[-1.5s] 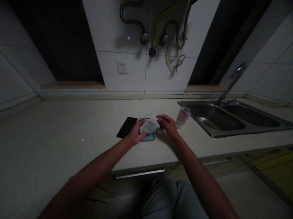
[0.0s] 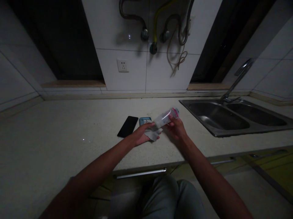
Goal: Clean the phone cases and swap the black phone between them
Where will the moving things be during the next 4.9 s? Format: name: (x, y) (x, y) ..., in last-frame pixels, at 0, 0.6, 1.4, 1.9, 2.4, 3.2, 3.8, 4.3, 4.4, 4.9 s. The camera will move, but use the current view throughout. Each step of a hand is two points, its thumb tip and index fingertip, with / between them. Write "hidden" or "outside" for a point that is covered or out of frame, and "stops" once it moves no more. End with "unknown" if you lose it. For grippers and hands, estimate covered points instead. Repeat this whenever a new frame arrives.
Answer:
white cleaning wipe: (152, 134) (153, 138) (154, 129) (152, 133) (152, 133) (146, 133) (145, 136) (146, 140) (145, 140) (147, 127)
white and pink squeeze tube: (166, 118) (165, 120) (180, 115) (165, 120) (165, 121) (169, 119) (170, 118) (166, 121) (167, 121) (187, 117)
left hand: (155, 124)/(157, 124) (158, 125)/(157, 131) (153, 128)/(155, 122) (152, 126)/(157, 123) (153, 123)/(158, 123) (152, 121)/(153, 126) (155, 128)/(155, 129) (158, 132)/(154, 132) (159, 132)/(155, 133) (148, 117)/(149, 119)
right hand: (170, 115)/(169, 114) (167, 117)/(166, 116) (179, 113)/(180, 112) (163, 121)/(165, 117) (162, 121)/(164, 118) (176, 113)/(175, 112) (171, 116)/(172, 112) (161, 125)/(163, 121) (162, 124)/(165, 120) (184, 114)/(187, 114)

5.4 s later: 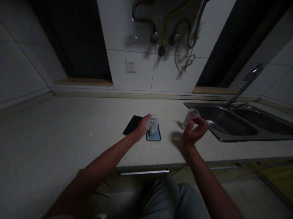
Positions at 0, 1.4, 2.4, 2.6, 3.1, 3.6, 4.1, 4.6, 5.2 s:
white cleaning wipe: (152, 125) (162, 120) (152, 118) (150, 118) (150, 121) (157, 131) (157, 126) (154, 121) (149, 126)
left hand: (151, 114)/(152, 117) (150, 124)/(150, 119) (147, 114)/(157, 121) (147, 113)/(157, 121) (143, 113)/(157, 122) (140, 113)/(154, 118) (144, 113)/(156, 120) (147, 112)/(156, 122) (142, 114)/(153, 120)
right hand: (188, 121)/(193, 118) (162, 114)/(162, 116) unknown

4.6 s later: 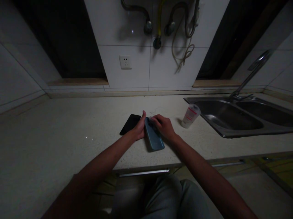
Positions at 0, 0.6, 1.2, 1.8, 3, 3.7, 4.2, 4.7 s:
white cleaning wipe: (152, 120) (147, 126) (148, 124) (148, 122) (148, 126) (150, 124) (155, 125) (158, 127)
right hand: (153, 119)/(151, 120) (147, 133)/(145, 134) (150, 131)/(152, 135) (150, 128)/(147, 119) (148, 130)/(154, 134) (149, 126)/(150, 126) (152, 120)/(151, 122) (147, 140)/(148, 142)

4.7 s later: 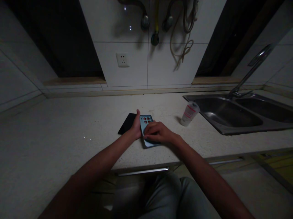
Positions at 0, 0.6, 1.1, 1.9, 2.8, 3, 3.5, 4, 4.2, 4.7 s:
white cleaning wipe: (157, 126) (160, 129) (161, 120) (166, 117) (163, 118) (165, 120) (154, 114) (150, 136) (148, 137) (146, 129)
blue phone case: (148, 131) (152, 132) (155, 133) (161, 121) stops
black phone with white back: (127, 123) (127, 123) (127, 123) (131, 124) (143, 125) (147, 128) (150, 129) (149, 129) (147, 129) (144, 126)
left hand: (139, 110)/(151, 117) (139, 110)/(153, 118) (148, 111)/(152, 118) (140, 121)/(132, 116) (145, 116)/(149, 118) (143, 114)/(151, 116) (142, 112)/(154, 117) (140, 113)/(154, 117) (140, 113)/(153, 116) (137, 113)/(148, 114)
right hand: (146, 139)/(146, 141) (156, 117)/(157, 119) (157, 114)/(159, 116) (164, 117)/(165, 117) (161, 109)/(160, 113) (163, 110)/(162, 110) (151, 121)/(154, 105) (148, 135)/(150, 142) (148, 133)/(145, 132) (147, 131)/(143, 127)

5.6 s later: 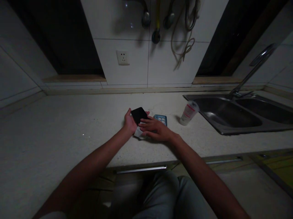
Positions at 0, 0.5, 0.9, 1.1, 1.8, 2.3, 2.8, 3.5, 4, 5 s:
white cleaning wipe: (139, 132) (147, 119) (146, 118) (144, 121) (145, 128) (150, 121) (151, 124) (153, 118) (150, 120) (151, 119)
black phone with white back: (141, 121) (146, 124) (150, 130) (151, 132) (143, 123) (148, 130) (148, 136) (149, 134) (147, 134) (141, 134)
left hand: (131, 109)/(144, 110) (136, 110)/(147, 112) (142, 110)/(155, 115) (143, 110)/(155, 114) (135, 110)/(143, 111) (144, 112)/(153, 116) (147, 112)/(159, 124) (148, 112)/(159, 122) (147, 111)/(156, 119) (148, 116)/(152, 126)
right hand: (143, 135)/(138, 131) (148, 122)/(146, 116) (148, 123)/(146, 113) (146, 126)/(143, 115) (147, 127)/(143, 123) (152, 116)/(153, 108) (149, 120)/(149, 116) (155, 113)/(153, 117) (151, 119)/(148, 112) (151, 120)/(151, 118)

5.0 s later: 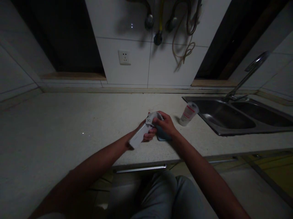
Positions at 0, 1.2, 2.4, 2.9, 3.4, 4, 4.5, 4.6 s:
white cleaning wipe: (152, 119) (155, 114) (144, 127) (152, 116) (151, 115) (144, 128) (142, 129) (142, 129)
black phone with white back: (141, 133) (152, 128) (149, 123) (147, 121) (152, 127) (149, 121) (146, 119) (145, 119)
left hand: (149, 116)/(153, 126) (152, 114)/(160, 121) (142, 111)/(152, 118) (141, 110)/(153, 113) (148, 111)/(160, 116) (140, 110)/(155, 115) (140, 110)/(153, 112) (139, 110)/(152, 112)
right hand: (152, 119)/(153, 118) (155, 115)/(159, 104) (148, 130)/(142, 129) (150, 121)/(146, 117) (149, 122)/(150, 110) (145, 132)/(138, 125) (143, 131)/(136, 126) (143, 130)/(136, 124)

